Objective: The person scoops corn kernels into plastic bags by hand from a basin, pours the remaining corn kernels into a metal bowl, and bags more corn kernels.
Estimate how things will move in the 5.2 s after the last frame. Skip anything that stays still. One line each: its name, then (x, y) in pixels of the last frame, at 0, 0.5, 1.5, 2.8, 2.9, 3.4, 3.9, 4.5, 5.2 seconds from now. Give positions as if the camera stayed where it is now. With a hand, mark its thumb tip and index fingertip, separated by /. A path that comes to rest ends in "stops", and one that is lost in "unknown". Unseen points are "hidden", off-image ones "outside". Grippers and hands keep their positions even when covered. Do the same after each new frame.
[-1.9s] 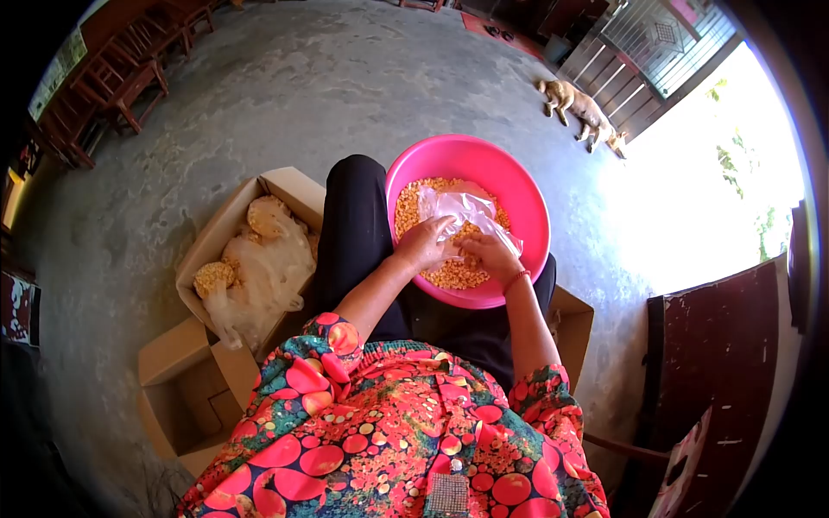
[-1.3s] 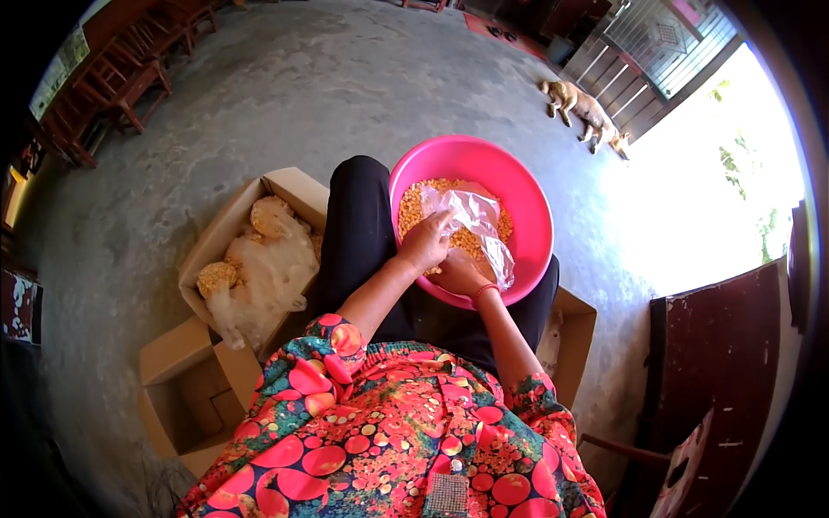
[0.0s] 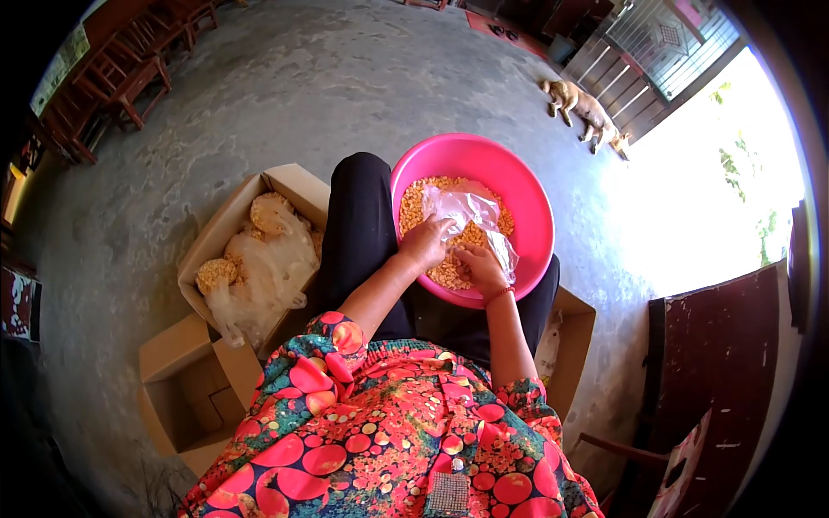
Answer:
yellow corn kernels: (453, 259) (454, 258) (462, 244) (465, 244) (467, 243) (466, 243) (457, 259) (465, 244) (462, 246)
right hand: (458, 248)/(454, 253) (457, 246)/(452, 254) (439, 268)/(436, 270) (446, 268)/(450, 257) (442, 266)/(446, 256) (433, 270)/(436, 269) (474, 236)/(468, 239) (428, 270)/(430, 260) (439, 268)/(437, 267)

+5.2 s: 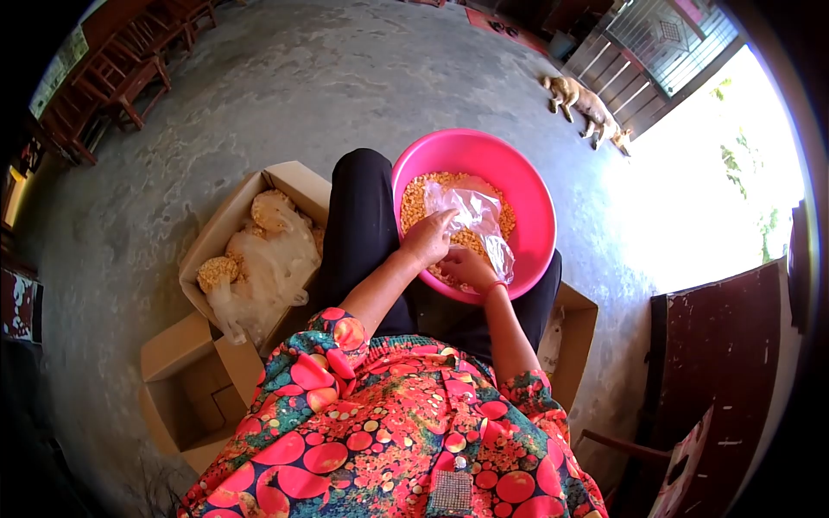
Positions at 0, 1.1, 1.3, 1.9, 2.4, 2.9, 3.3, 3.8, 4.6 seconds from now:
right hand: (441, 265)/(439, 264) (459, 272)/(462, 267) (456, 269)/(462, 261) (445, 263)/(442, 264) (483, 230)/(474, 223) (435, 266)/(432, 261) (456, 256)/(462, 246) (424, 264)/(430, 261) (481, 238)/(473, 231)

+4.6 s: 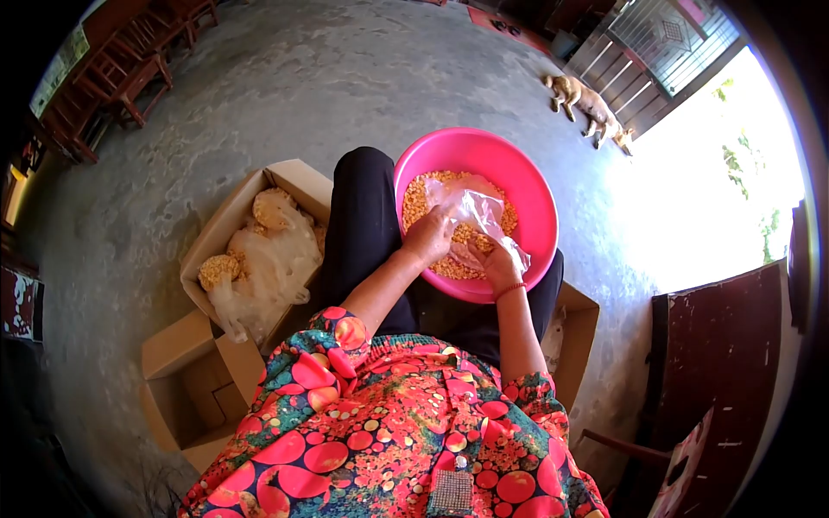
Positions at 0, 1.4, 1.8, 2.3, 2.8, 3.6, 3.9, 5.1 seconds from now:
left hand: (456, 226)/(458, 205) (449, 223)/(458, 195) (450, 226)/(457, 201) (452, 229)/(457, 202) (454, 226)/(458, 192) (450, 224)/(454, 199) (449, 226)/(456, 202) (452, 223)/(461, 186)
right hand: (483, 237)/(475, 230) (427, 265)/(425, 253) (446, 257)/(444, 258) (486, 235)/(480, 229) (459, 250)/(451, 253) (422, 257)/(420, 248) (428, 259)/(425, 261) (460, 246)/(450, 245)

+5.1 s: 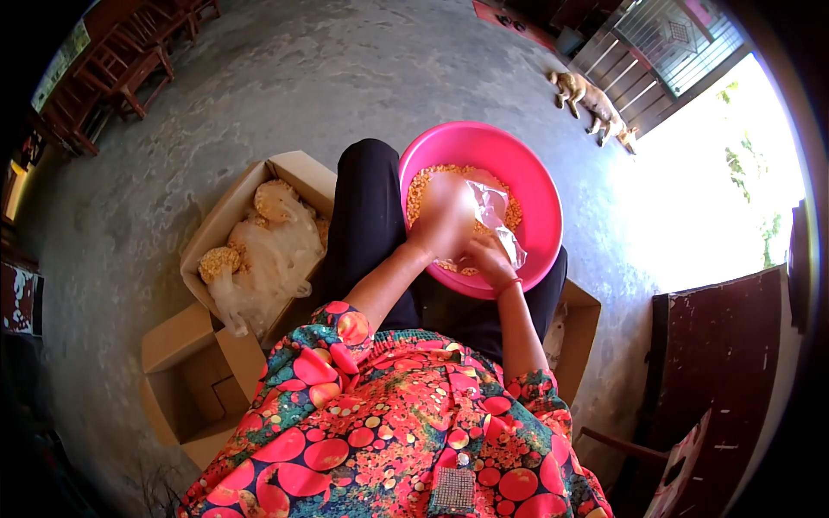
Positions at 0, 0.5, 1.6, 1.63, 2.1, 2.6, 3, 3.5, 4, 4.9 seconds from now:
yellow corn kernels: (474, 237) (482, 240) (476, 251) (476, 251) (467, 246) (455, 257) (476, 240) (467, 232) (468, 241) (469, 238)
left hand: (458, 218)/(467, 181) (459, 217)/(469, 188) (457, 222)/(466, 206) (457, 223)/(467, 205) (458, 242)/(461, 191) (452, 213)/(453, 175) (463, 218)/(464, 183) (456, 219)/(458, 189) (454, 224)/(455, 194) (458, 214)/(455, 179)
right hand: (465, 241)/(455, 240) (424, 240)/(422, 229) (488, 229)/(482, 224) (488, 228)/(483, 221) (479, 240)/(472, 245) (476, 250)/(475, 238) (432, 255)/(435, 250) (446, 248)/(440, 249) (485, 222)/(480, 217) (428, 249)/(424, 236)

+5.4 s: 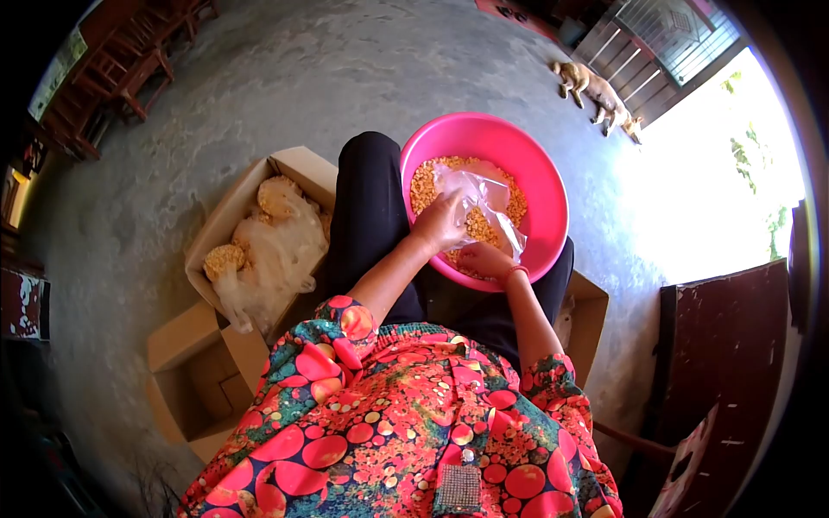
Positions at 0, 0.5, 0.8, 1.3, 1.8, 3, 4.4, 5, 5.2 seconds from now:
yellow corn kernels: (478, 229) (469, 236) (452, 242) (452, 242) (452, 242) (452, 242) (484, 230) (474, 229) (472, 227)
left hand: (464, 223)/(466, 188) (453, 223)/(463, 201) (455, 218)/(461, 196) (460, 203)/(462, 179) (461, 204)/(464, 190) (454, 203)/(455, 186) (467, 206)/(472, 176) (462, 210)/(460, 183) (457, 212)/(459, 188)
right hand: (458, 261)/(461, 264) (494, 217)/(487, 211) (487, 230)/(480, 242) (486, 245)/(486, 237) (455, 246)/(461, 245) (464, 235)/(459, 235) (424, 231)/(421, 222) (461, 260)/(463, 260) (469, 250)/(468, 257)

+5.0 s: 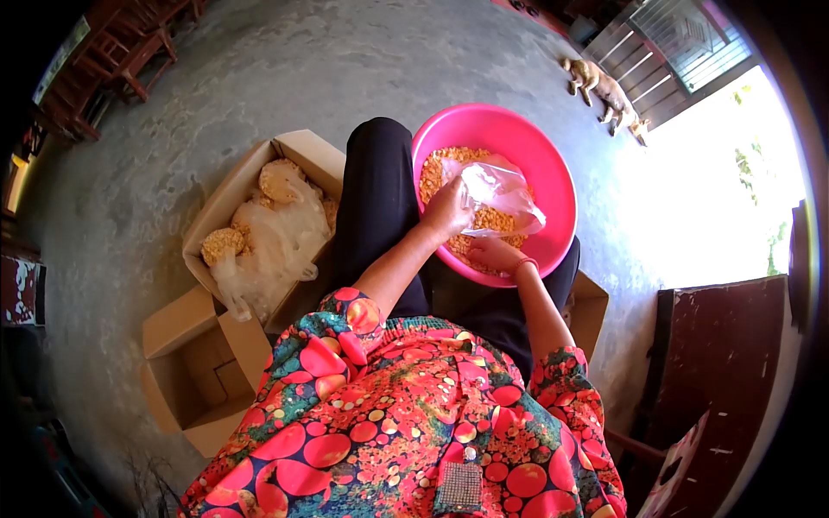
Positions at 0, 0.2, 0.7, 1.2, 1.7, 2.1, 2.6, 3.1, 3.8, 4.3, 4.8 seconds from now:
right hand: (467, 254)/(468, 253) (477, 244)/(475, 251) (495, 205)/(490, 205) (492, 249)/(494, 246) (440, 241)/(438, 239) (473, 243)/(470, 246) (478, 236)/(469, 238) (439, 228)/(429, 210) (474, 258)/(475, 258) (489, 206)/(487, 204) (480, 255)/(488, 254)

